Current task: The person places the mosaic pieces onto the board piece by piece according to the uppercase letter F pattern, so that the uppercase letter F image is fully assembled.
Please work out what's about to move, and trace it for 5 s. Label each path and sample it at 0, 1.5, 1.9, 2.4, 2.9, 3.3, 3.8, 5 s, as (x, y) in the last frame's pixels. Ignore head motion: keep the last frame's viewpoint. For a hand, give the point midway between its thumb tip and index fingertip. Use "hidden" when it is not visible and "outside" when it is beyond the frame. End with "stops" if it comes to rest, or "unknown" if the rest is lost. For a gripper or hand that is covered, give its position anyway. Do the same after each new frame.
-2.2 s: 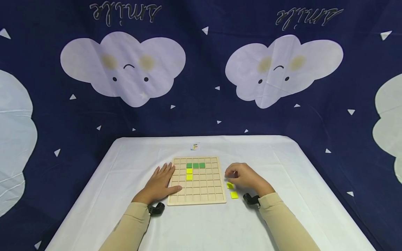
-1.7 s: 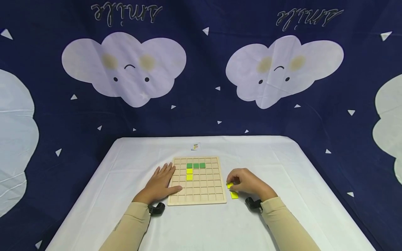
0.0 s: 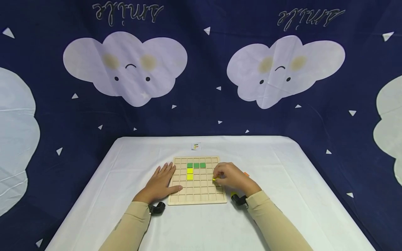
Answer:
yellow square tile: (214, 180) (188, 185) stops
yellow square tile: (233, 194) (233, 194) (233, 194) (233, 194) (235, 194) (234, 196) (230, 189) (189, 190)
right hand: (215, 181) (189, 186) (194, 183) (225, 179) (236, 195) (236, 198) (231, 191) (190, 191)

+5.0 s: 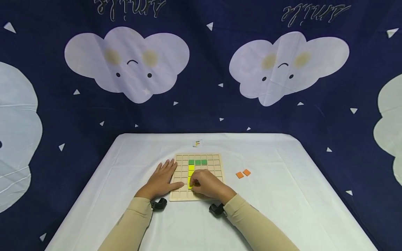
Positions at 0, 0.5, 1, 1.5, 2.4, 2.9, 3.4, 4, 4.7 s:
orange square tile: (239, 175) (239, 175) (239, 175) (239, 175) (240, 175) (239, 175) (235, 170) (218, 169) (198, 174)
right hand: (191, 188) (191, 189) (200, 182) (231, 170) (240, 176) (239, 175) (234, 171) (218, 169) (197, 175)

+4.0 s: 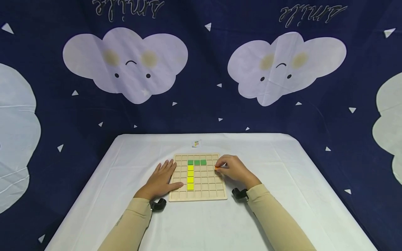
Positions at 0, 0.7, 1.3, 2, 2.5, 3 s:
orange square tile: (217, 169) (197, 174) stops
orange square tile: (245, 173) (245, 173) (245, 173) (244, 176) (243, 178) (230, 174)
right hand: (217, 169) (196, 175) (209, 172) (241, 174) (242, 179) (230, 175)

